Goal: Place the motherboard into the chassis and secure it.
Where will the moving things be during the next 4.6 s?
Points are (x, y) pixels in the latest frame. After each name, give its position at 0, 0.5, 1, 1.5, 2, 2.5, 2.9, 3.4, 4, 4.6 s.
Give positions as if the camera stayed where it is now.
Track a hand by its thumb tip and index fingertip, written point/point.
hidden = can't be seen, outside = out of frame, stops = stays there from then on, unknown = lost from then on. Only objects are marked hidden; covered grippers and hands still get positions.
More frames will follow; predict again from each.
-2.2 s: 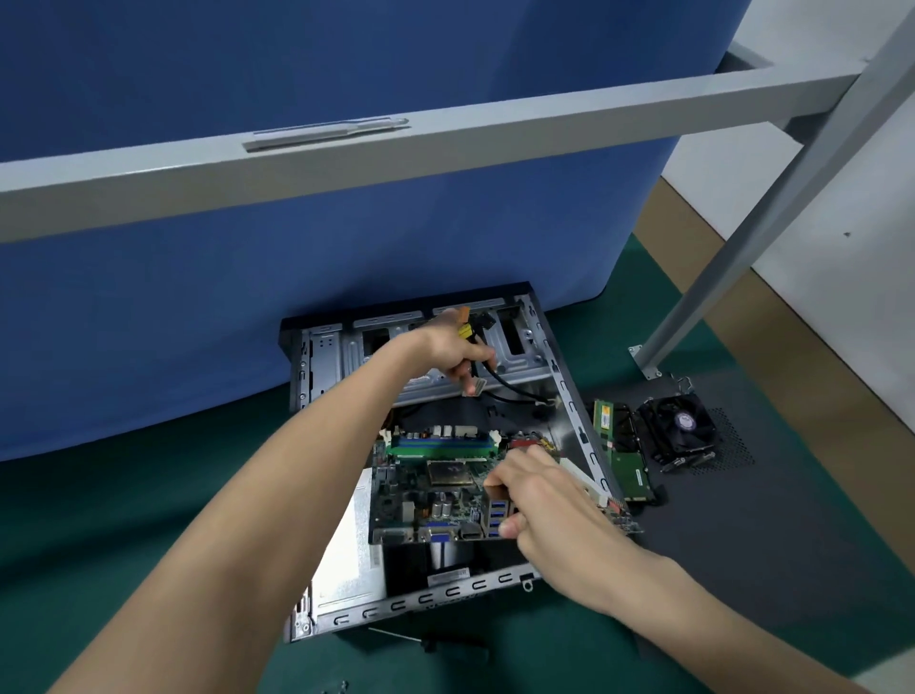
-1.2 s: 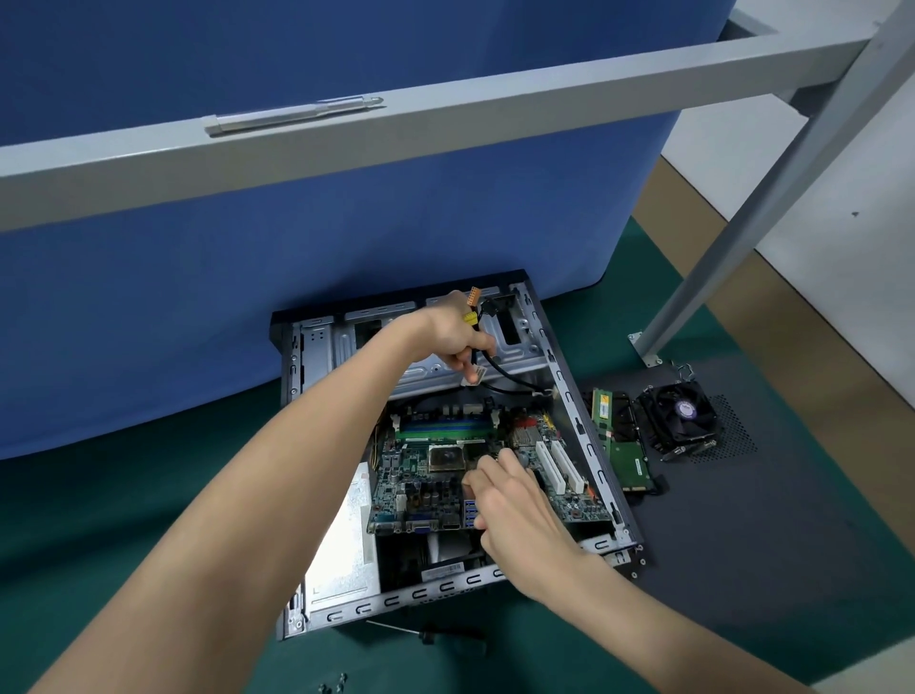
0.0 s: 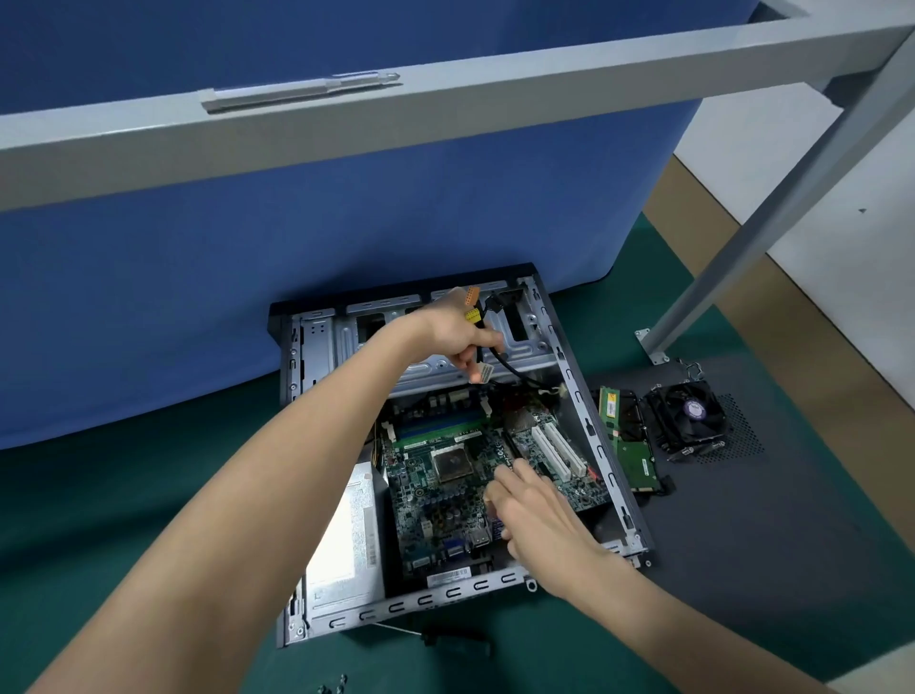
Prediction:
green motherboard: (483, 479) (478, 457) (466, 453) (477, 456) (474, 454) (476, 454) (482, 466) (478, 473) (481, 476) (491, 473)
black cable bundle with colored connectors: (500, 362) (485, 370) (467, 466) stops
thin fan cable with small connector: hidden (467, 533) (467, 533) (475, 545) (476, 537) (473, 550) (457, 558) (437, 547) (439, 470) hidden
left hand: (502, 339)/(489, 347) (493, 354)/(481, 358) (370, 463)/(404, 422) (467, 526)/(457, 536) (470, 537)/(470, 521) (453, 550)/(478, 515) (449, 557)/(456, 555) (437, 566)/(441, 539) (441, 500)/(446, 478) (433, 373)/(451, 383)
right hand: (519, 520)/(490, 499) (499, 478)/(478, 458) (486, 477)/(475, 446) (488, 476)/(479, 450) (487, 475)/(478, 450) (486, 473)/(478, 448) (491, 503)/(483, 485) (517, 516)/(484, 498) (510, 515)/(485, 509) (485, 538)/(484, 519)

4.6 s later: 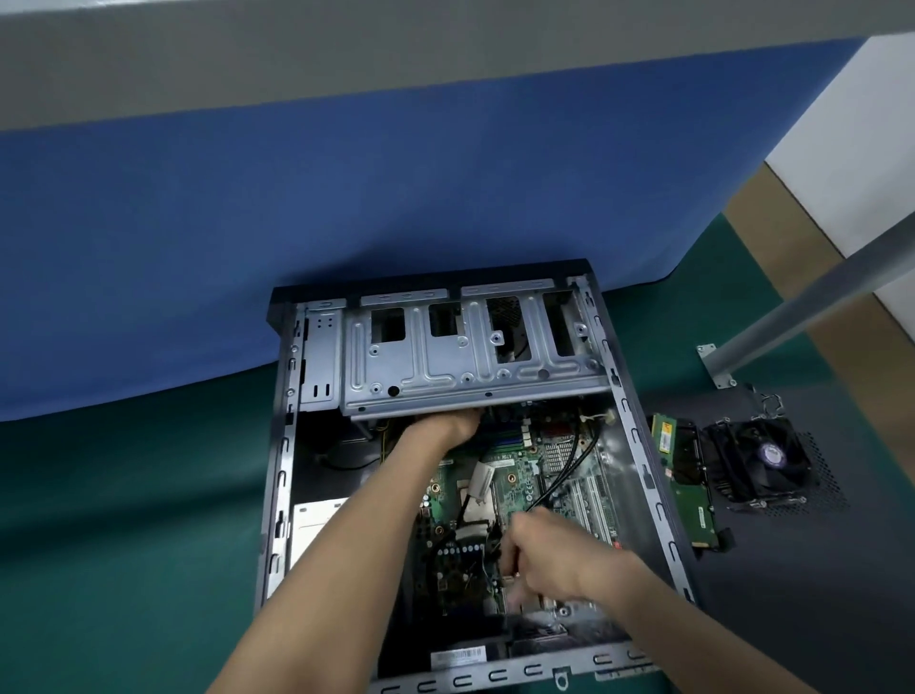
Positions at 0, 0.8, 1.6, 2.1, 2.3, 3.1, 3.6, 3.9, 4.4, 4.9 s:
black cable bundle with colored connectors: (560, 479) (531, 531) (537, 527) (537, 527) (553, 507) (552, 498) stops
left hand: (455, 381)/(475, 392) (419, 381)/(424, 401) (403, 392)/(408, 406) (446, 460)/(468, 407) (540, 550)/(534, 534) (463, 535)/(470, 526) (457, 488)/(468, 479) (447, 458)/(447, 409) (460, 461)/(456, 397) (459, 469)/(459, 394)
right hand: (503, 590)/(503, 566) (505, 495)/(497, 490) (510, 425)/(508, 412) (512, 433)/(511, 423) (583, 494)/(533, 463) (535, 612)/(509, 580) (527, 590)/(505, 577) (523, 584)/(504, 582) (529, 598)/(509, 592) (534, 594)/(511, 583)

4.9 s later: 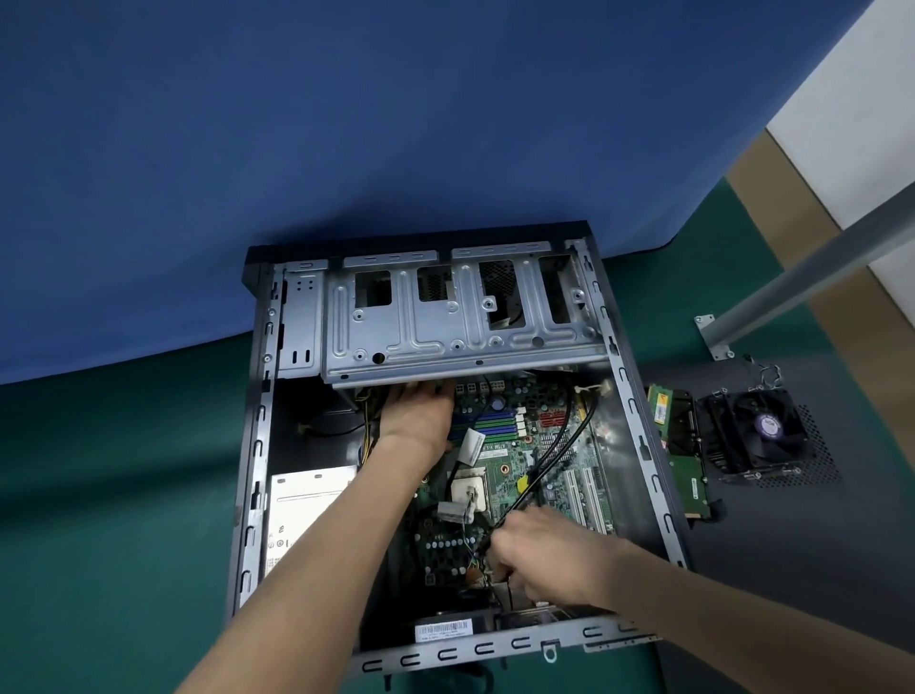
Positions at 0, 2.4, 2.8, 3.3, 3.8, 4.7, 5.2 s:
black cable bundle with colored connectors: (543, 469) (526, 387) (515, 386) (512, 384) (500, 397) (526, 455) (530, 472)
left hand: (449, 441)/(449, 364) (386, 359)/(380, 360) (438, 427)/(421, 385) (410, 421)/(408, 385) (415, 423)/(435, 378) (550, 516)/(534, 536) (510, 544)/(475, 596)
right hand: (524, 566)/(501, 554) (476, 399)/(488, 409) (474, 401)/(482, 403) (491, 401)/(499, 416) (516, 423)/(506, 376) (700, 546)/(698, 565) (624, 528)/(650, 570)

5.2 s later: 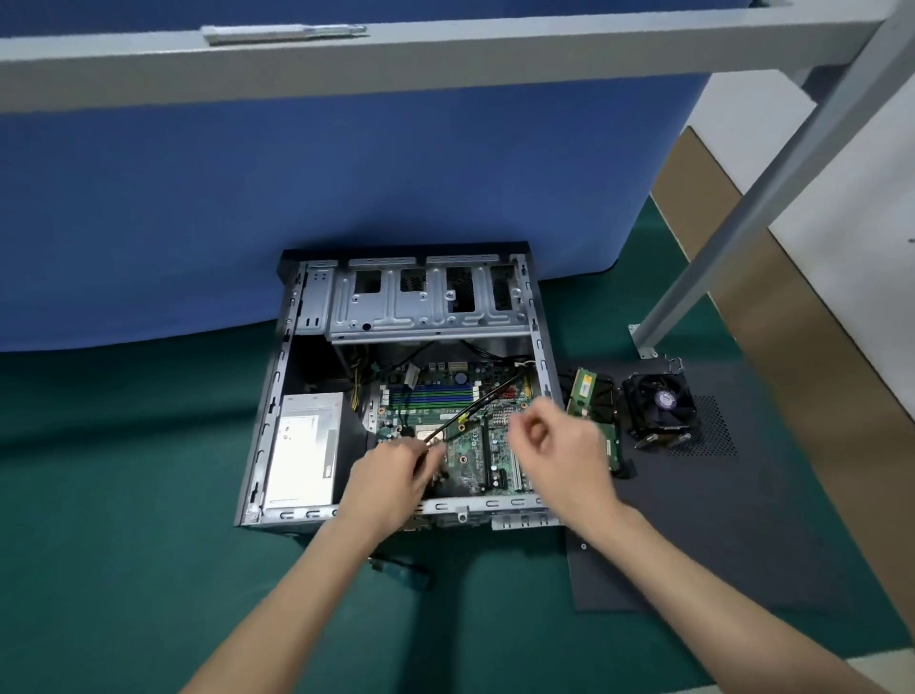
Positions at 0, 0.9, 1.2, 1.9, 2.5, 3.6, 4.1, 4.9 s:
teal-handled screwdriver: (386, 565) (400, 564) (533, 569) (586, 448) (608, 402) (606, 475) (604, 377) (464, 366)
black cable bundle with colored connectors: (469, 409) (472, 414) (472, 414) (483, 401) (481, 403) (477, 404) (492, 387) (492, 387)
hard drive with green circuit board: (605, 434) (605, 434) (605, 434) (584, 426) (597, 383) stops
small silver screw: hidden hidden hidden hidden hidden hidden (564, 390) (426, 370)
left hand: (443, 443)/(416, 477) (354, 496)/(363, 478) (392, 471)/(380, 494) (468, 427)/(458, 463) (467, 430)/(459, 465) (468, 432)/(460, 469) (572, 401)/(570, 388) (424, 372)/(424, 371)
right hand: (508, 418)/(520, 440) (430, 582)/(423, 549) (534, 577)/(537, 583) (581, 472)/(601, 408) (606, 410)/(611, 395) (606, 503)/(611, 503) (557, 395)/(560, 402) (421, 378)/(418, 386)

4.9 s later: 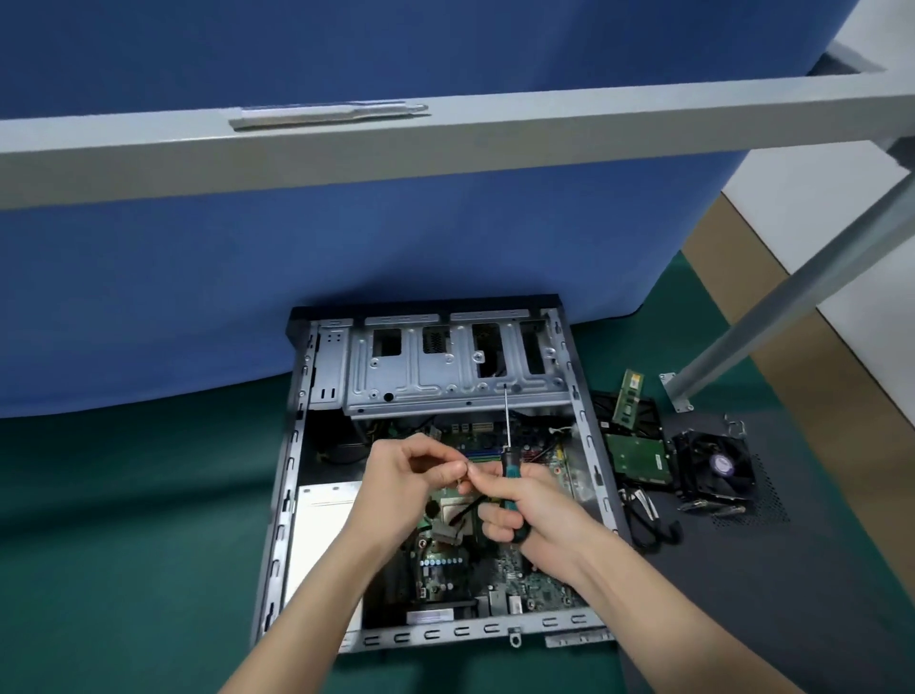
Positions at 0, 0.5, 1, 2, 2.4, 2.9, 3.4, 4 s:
teal-handled screwdriver: (510, 458) (479, 481) (433, 517) (510, 537) (512, 526) (495, 502) hidden hidden
black cable bundle with colored connectors: (540, 451) (540, 451) (540, 451) (504, 482) (509, 482) (509, 476) (532, 459) (532, 458)
cable with wide white connector: (446, 531) (446, 531) (461, 550) (498, 596) (493, 574) (460, 533) stops
small silver screw: (467, 464) (434, 488) (397, 479) hidden hidden hidden (461, 496) (463, 500)
left hand: (464, 465)/(464, 464) (432, 483)/(437, 481) (396, 471)/(397, 469) (407, 515)/(416, 512) (411, 527)/(424, 518) (429, 493)/(438, 494) (467, 493)/(466, 491) (470, 497)/(463, 511)
right hand: (464, 476)/(458, 482) (431, 496)/(428, 503) (408, 542)/(416, 504) (494, 590)/(511, 574) (491, 567)/(506, 562) (497, 521)/(502, 505) (458, 504)/(463, 496) (461, 509)/(462, 497)

